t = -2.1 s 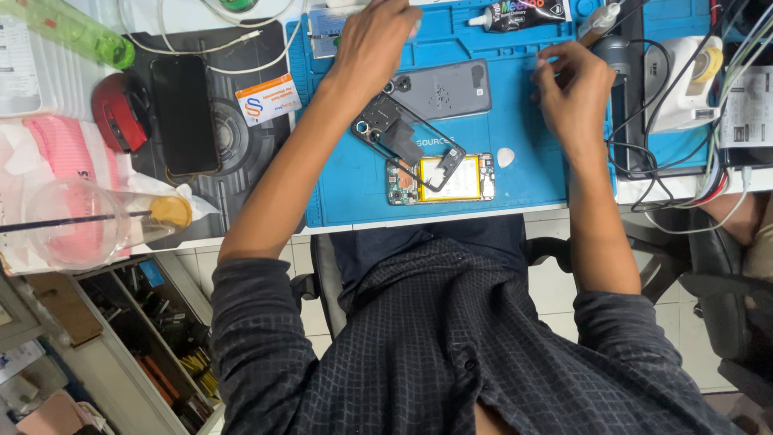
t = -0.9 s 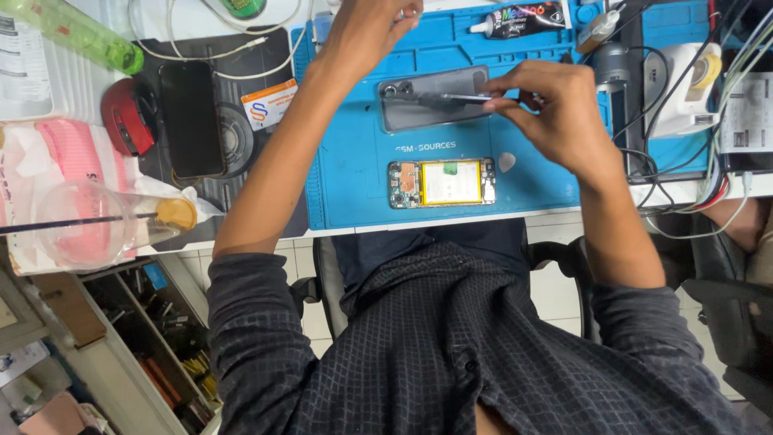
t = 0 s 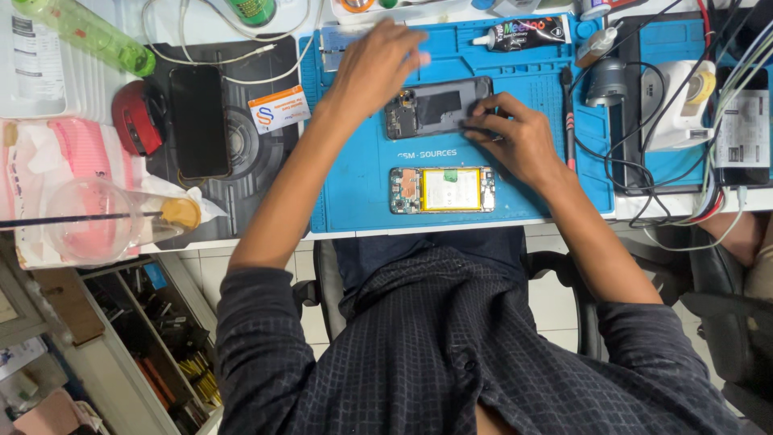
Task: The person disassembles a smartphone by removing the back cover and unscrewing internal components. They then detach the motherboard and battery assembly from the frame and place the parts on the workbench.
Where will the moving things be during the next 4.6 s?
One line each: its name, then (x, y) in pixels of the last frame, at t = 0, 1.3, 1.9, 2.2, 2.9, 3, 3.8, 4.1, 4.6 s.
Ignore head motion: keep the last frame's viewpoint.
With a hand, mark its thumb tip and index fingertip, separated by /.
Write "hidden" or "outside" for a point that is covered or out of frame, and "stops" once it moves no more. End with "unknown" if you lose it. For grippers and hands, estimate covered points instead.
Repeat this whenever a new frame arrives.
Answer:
opened smartphone with yellow-edged battery: (442, 190) (442, 190) (442, 190) (437, 188) (431, 116) (428, 114) (431, 116) (427, 113) (438, 117)
black phone inner frame: (438, 108) (426, 122) (423, 113) stops
slim silver screwdriver: hidden hidden (524, 126) (522, 145) stops
left hand: (425, 64)/(425, 35) (403, 159)/(389, 70) (403, 227)/(396, 156) (405, 219)/(397, 142) (410, 145)/(414, 109) (410, 137)/(410, 102) (405, 132)/(414, 100) (406, 132)/(413, 101) (406, 131)/(419, 105)
right hand: (466, 137)/(467, 122) (477, 123)/(504, 80) (528, 129)/(525, 100) (476, 180)/(482, 141) (465, 133)/(475, 115) (461, 131)/(473, 116) (469, 147)/(483, 133) (457, 145)/(472, 125) (439, 130)/(460, 109)

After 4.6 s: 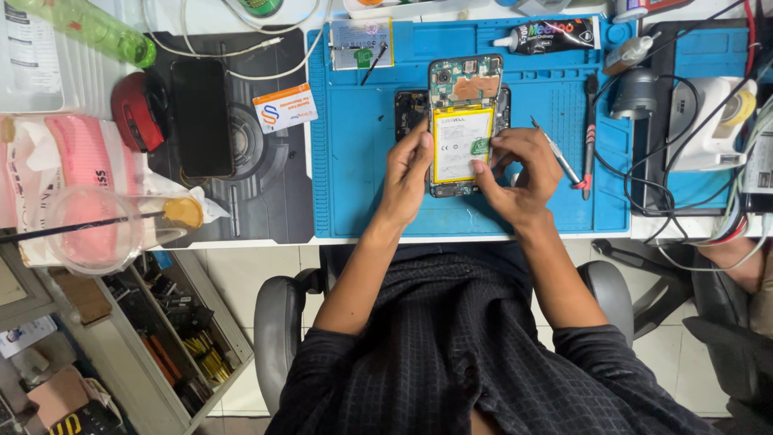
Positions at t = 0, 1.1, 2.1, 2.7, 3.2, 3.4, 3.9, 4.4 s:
left hand: (428, 138)/(442, 110) (464, 151)/(452, 116) (455, 152)/(447, 113) (397, 127)/(394, 111) (228, 120)/(138, 99) (239, 121)/(144, 97) (463, 134)/(452, 99) (468, 143)/(459, 106)
right hand: (466, 143)/(491, 123) (494, 109)/(497, 101) (491, 112)/(499, 106) (465, 142)/(481, 87) (470, 141)/(483, 91) (472, 142)/(488, 90) (480, 132)/(494, 95) (491, 108)/(497, 101)

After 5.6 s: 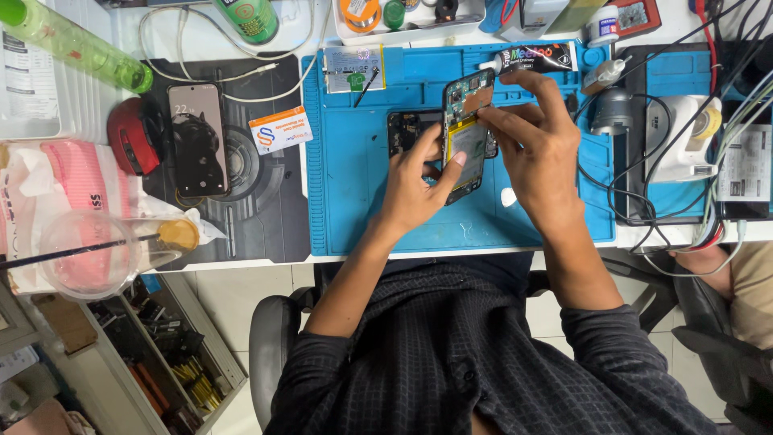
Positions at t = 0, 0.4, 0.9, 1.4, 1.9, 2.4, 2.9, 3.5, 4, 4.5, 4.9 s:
right hand: (488, 120)/(484, 107) (484, 119)/(483, 111) (483, 119)/(485, 110) (487, 120)/(488, 110) (484, 118)/(485, 110) (488, 117)/(488, 108) (489, 119)/(488, 109) (490, 122)/(492, 113) (499, 137)/(484, 126) (500, 132)/(504, 117) (494, 133)/(497, 120)

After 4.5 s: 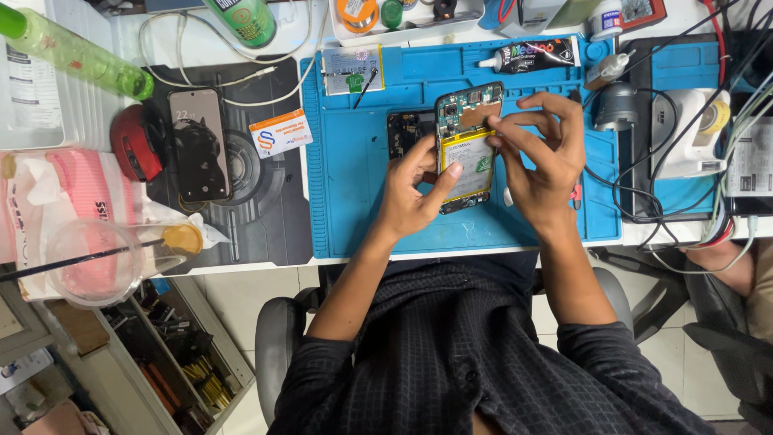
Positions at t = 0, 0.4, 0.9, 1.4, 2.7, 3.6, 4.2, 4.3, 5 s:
right hand: (495, 135)/(498, 120) (489, 136)/(491, 124) (501, 126)/(502, 113) (482, 135)/(493, 120) (478, 132)/(479, 130) (464, 141)/(456, 132) (454, 147)/(450, 128) (453, 148)/(451, 128) (459, 148)/(481, 117)

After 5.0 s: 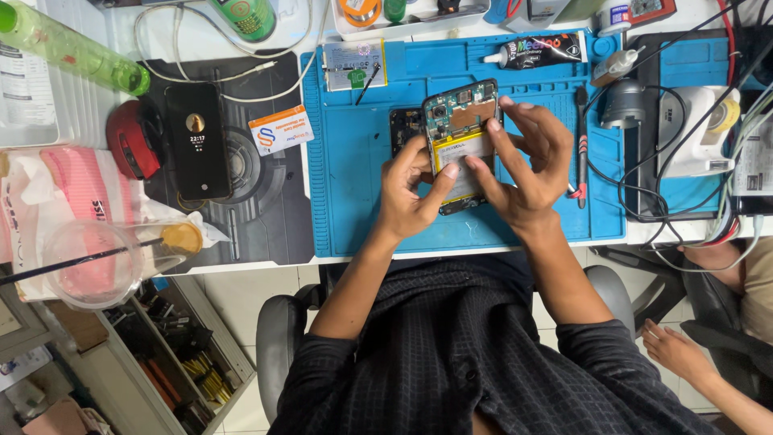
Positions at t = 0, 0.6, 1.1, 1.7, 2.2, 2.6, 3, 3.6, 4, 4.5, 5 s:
opened smartphone with yellow-edged battery: (461, 146) (457, 143) (432, 120) (422, 138) (418, 185) (425, 193) (427, 195) (434, 195) (431, 193) (487, 190) (469, 173)
left hand: (453, 168)/(448, 136) (447, 162)/(441, 132) (430, 147)/(407, 102) (454, 170)/(429, 113) (465, 175)/(458, 139) (466, 174)/(460, 151) (469, 173)/(465, 151) (472, 173)/(466, 148) (474, 174)/(463, 143) (453, 181)/(459, 133) (462, 170)/(458, 135)
right hand: (461, 145)/(485, 114) (463, 160)/(500, 102) (473, 176)/(482, 140) (495, 144)/(504, 138) (471, 163)/(479, 148) (472, 165)/(480, 150) (472, 166)/(479, 149) (474, 158)/(480, 145) (468, 164)/(480, 152) (504, 151)/(521, 120) (477, 137)/(476, 119)

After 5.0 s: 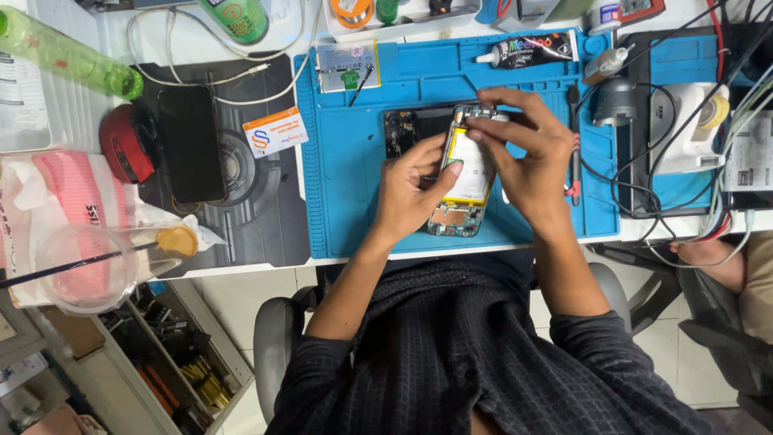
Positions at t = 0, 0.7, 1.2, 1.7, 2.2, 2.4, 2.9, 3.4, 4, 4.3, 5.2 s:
opened smartphone with yellow-edged battery: (465, 170) (461, 166) (461, 162) (452, 159) (466, 147) (458, 154) (456, 156) (456, 159) (455, 157) (458, 156) (451, 171)
left hand: (459, 168)/(454, 133) (456, 170)/(443, 134) (460, 170)/(446, 136) (450, 159)/(434, 125) (460, 138)/(454, 107) (457, 143)/(449, 112) (453, 147)/(444, 120) (451, 149)/(442, 123) (453, 151)/(444, 124) (453, 148)/(445, 123) (447, 157)/(460, 123)
right hand: (473, 135)/(472, 117) (464, 140)/(472, 120) (463, 135)/(469, 120) (455, 120)/(454, 110) (473, 100)/(475, 91) (467, 106)/(472, 97) (458, 114)/(463, 103) (454, 120)/(457, 108) (460, 114)/(464, 106) (464, 116)/(462, 105) (476, 123)/(479, 112)

